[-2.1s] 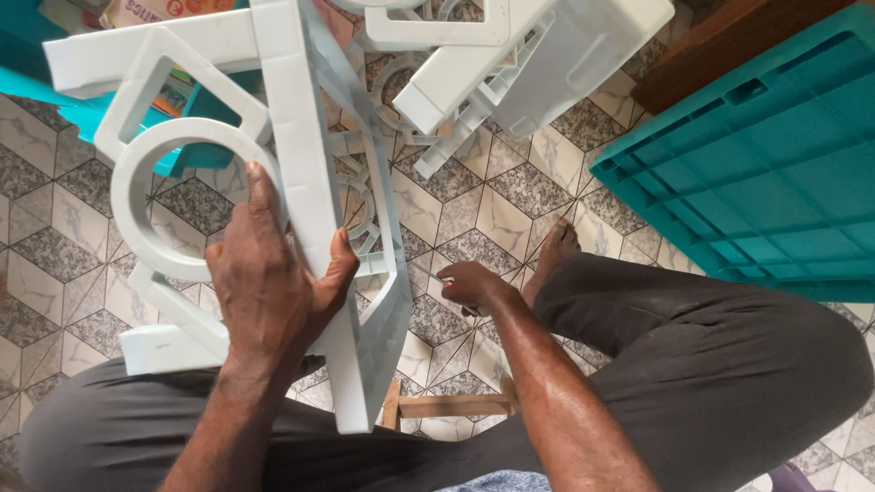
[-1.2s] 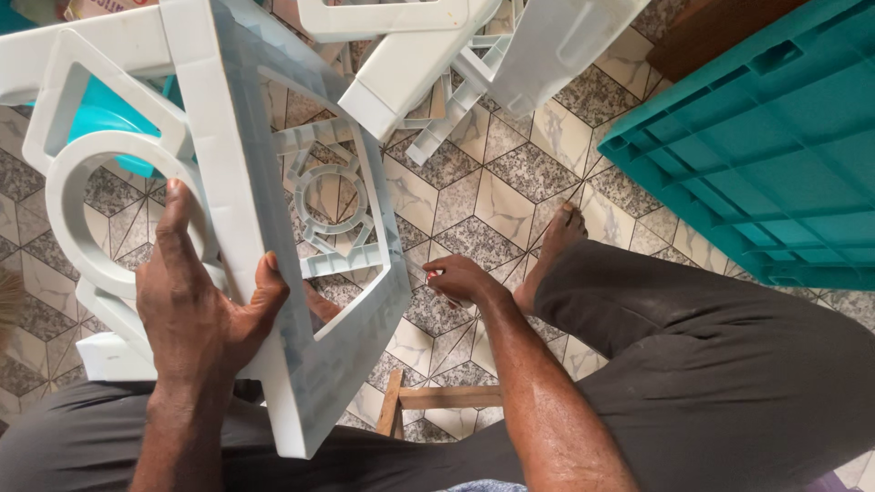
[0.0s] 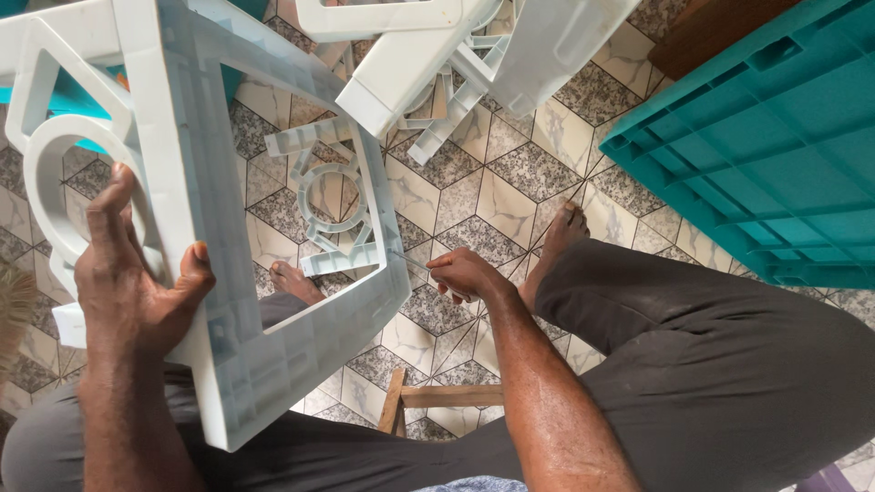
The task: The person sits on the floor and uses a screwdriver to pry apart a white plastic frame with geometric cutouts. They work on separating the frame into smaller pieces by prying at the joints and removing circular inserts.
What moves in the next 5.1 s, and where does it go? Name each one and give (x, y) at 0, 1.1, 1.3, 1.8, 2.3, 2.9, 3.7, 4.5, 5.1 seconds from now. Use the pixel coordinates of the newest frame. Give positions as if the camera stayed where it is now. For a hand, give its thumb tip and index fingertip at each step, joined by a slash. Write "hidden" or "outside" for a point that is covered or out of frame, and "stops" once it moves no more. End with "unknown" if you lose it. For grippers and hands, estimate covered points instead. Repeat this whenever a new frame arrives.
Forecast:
white plastic frame with geometric cutouts: (212, 202) (231, 203) (240, 205) (238, 195) (228, 185) (245, 225) (239, 215) stops
red-handled screwdriver: (435, 271) (431, 274) (431, 274) (424, 276) (422, 270) (427, 247) (409, 280) (406, 288) (406, 287)
left hand: (217, 239)/(129, 181) (258, 249)/(164, 187) (274, 248)/(179, 187) (266, 256)/(177, 171) (253, 239)/(153, 132) (274, 280)/(178, 154) (268, 265)/(175, 159) stops
right hand: (440, 276)/(427, 265) (434, 288)/(422, 266) (438, 286)/(421, 266) (427, 284)/(414, 268) (424, 279)/(413, 262) (427, 258)/(421, 236) (413, 290)/(403, 273) (412, 301)/(401, 281) (414, 298)/(400, 279)

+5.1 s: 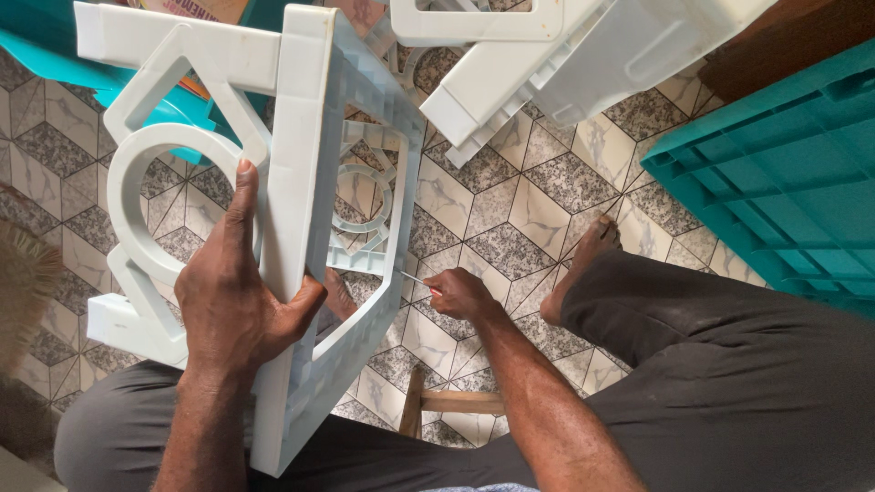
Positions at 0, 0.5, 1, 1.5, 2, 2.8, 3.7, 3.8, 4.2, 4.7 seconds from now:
white plastic frame with geometric cutouts: (293, 219) (300, 227) (296, 231) (283, 223) (243, 209) (230, 210) (303, 227) (298, 230) (286, 229) (301, 239)
red-handled screwdriver: (432, 288) (420, 279) (411, 287) hidden hidden (434, 273) (423, 274) (426, 275) (440, 281) (433, 289)
left hand: (319, 269)/(237, 166) (315, 283)/(245, 169) (317, 283)/(240, 172) (310, 263)/(223, 162) (237, 236)/(157, 125) (214, 230)/(140, 116) (331, 273)/(246, 171) (325, 273)/(237, 170) (308, 261)/(220, 160) (322, 279)/(243, 174)
right hand: (440, 300)/(426, 279) (433, 288)/(426, 283) (420, 294)/(414, 287) (418, 290)/(418, 298) (427, 288)/(429, 283) (439, 286)/(433, 286) (420, 293)/(431, 292) (428, 288)/(432, 291) (451, 292)/(435, 277) (444, 298)/(429, 283)

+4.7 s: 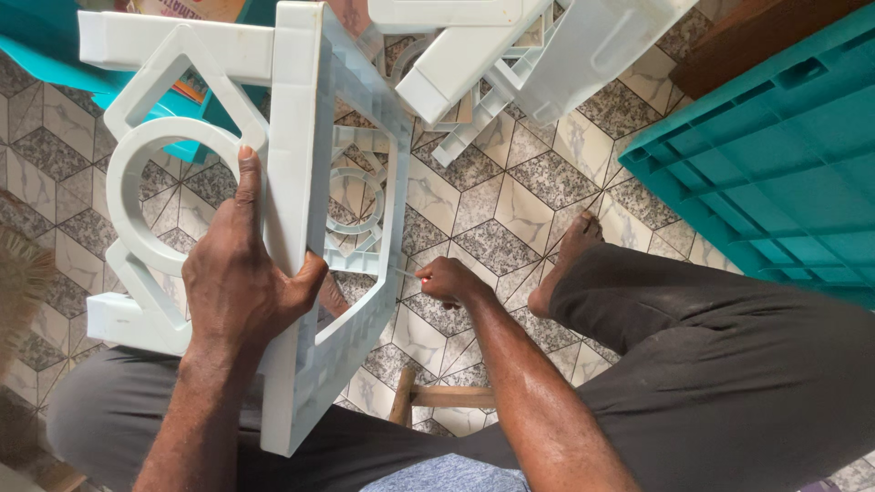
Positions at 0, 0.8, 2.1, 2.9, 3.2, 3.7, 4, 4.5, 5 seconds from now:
white plastic frame with geometric cutouts: (290, 212) (285, 209) (288, 204) (306, 219) (308, 213) (291, 209) (279, 202) stops
left hand: (311, 253)/(235, 147) (313, 245)/(234, 144) (315, 249)/(242, 143) (323, 269)/(262, 157) (329, 269)/(269, 157) (315, 248)/(240, 140) (301, 238)/(229, 140) (298, 240)/(226, 144) (305, 243)/(227, 146)
right hand: (432, 287)/(417, 274) (425, 290)/(417, 275) (420, 286)/(415, 272) (418, 289)/(414, 277) (417, 291)/(414, 280) (415, 290)/(414, 290) (415, 291)/(413, 283) (413, 289)/(411, 277) (422, 287)/(415, 275)

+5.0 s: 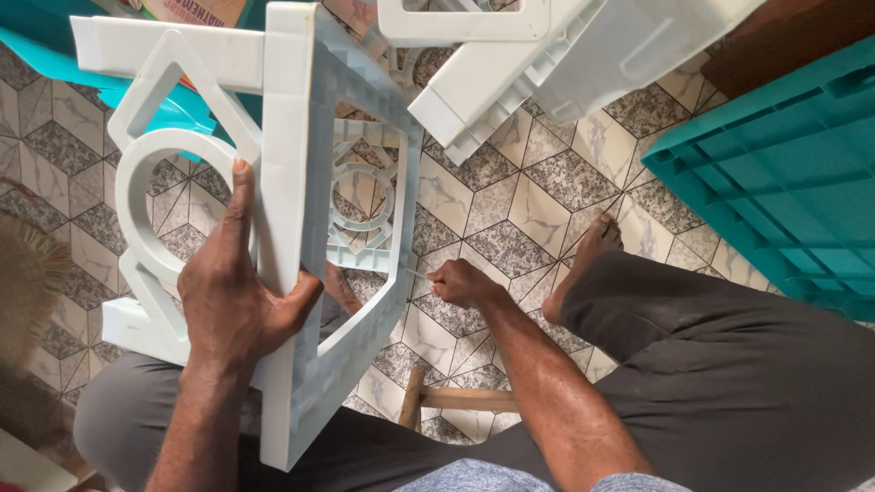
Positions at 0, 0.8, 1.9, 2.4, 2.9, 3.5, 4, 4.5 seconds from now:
white plastic frame with geometric cutouts: (287, 221) (301, 218) (282, 213) (281, 203) (232, 200) (210, 201) (237, 211) (239, 215)
red-handled screwdriver: (432, 279) (421, 278) (423, 284) (432, 287) (441, 277) (449, 263) (445, 268) (441, 267)
left hand: (316, 260)/(232, 163) (332, 276)/(252, 164) (415, 336)/(409, 306) (395, 278)/(381, 277) (386, 282)/(383, 277) (385, 273)/(384, 270) (399, 282)/(396, 276) (400, 278)/(398, 274)
right hand: (436, 289)/(429, 276) (423, 294)/(423, 285) (428, 294)/(422, 279) (443, 298)/(428, 282) (450, 287)/(436, 275) (454, 274)/(443, 261) (450, 280)/(440, 265) (444, 273)/(434, 266)

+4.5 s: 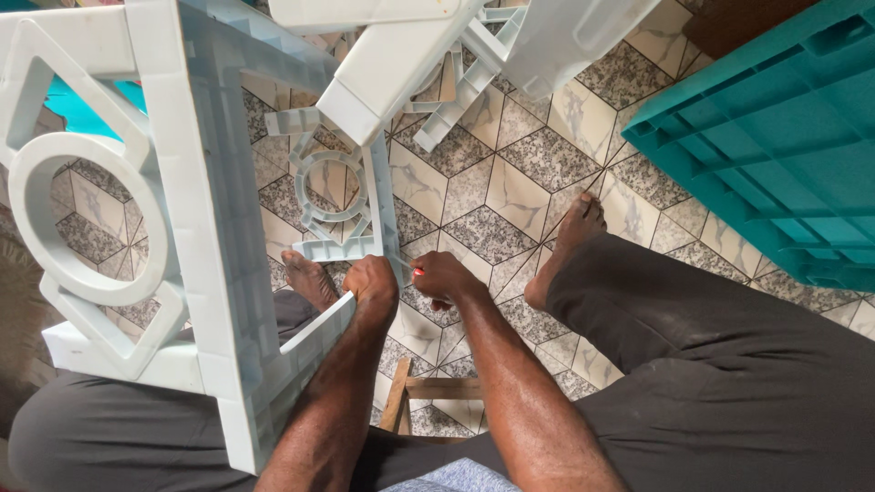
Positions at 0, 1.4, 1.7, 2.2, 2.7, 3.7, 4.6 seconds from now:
white plastic frame with geometric cutouts: (205, 221) (222, 225) (223, 220) (228, 229) (233, 228) (214, 228) (218, 235)
red-handled screwdriver: (417, 271) (393, 275) (391, 267) (397, 268) stops
right hand: (419, 277)/(410, 270) (397, 285)/(399, 274) (392, 285)/(397, 278) (397, 277)/(397, 267) (396, 281)/(395, 272) (401, 287)/(395, 279) (402, 274)/(398, 266)

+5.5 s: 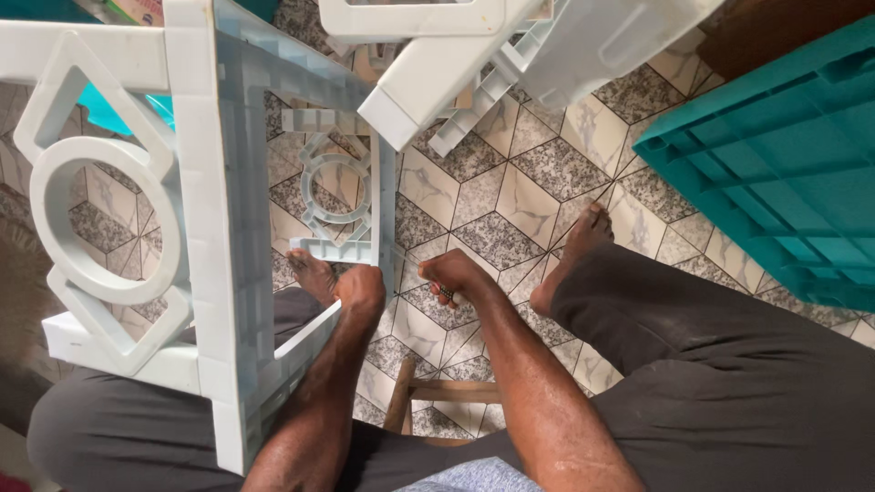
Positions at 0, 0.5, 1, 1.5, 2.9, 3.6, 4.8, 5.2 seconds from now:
white plastic frame with geometric cutouts: (219, 221) (202, 223) (203, 224) (207, 219) (210, 230) (258, 220) (306, 223) (290, 220)
red-handled screwdriver: (427, 276) (416, 280) (413, 281) (408, 275) (406, 277) (415, 285) (418, 285) (425, 278)
right hand: (422, 274)/(418, 270) (419, 285)/(411, 271) (416, 289)/(408, 275) (414, 287)/(407, 277) (404, 284)/(405, 286) (413, 289)/(409, 283) (415, 296)/(413, 281) (418, 288)/(418, 274)

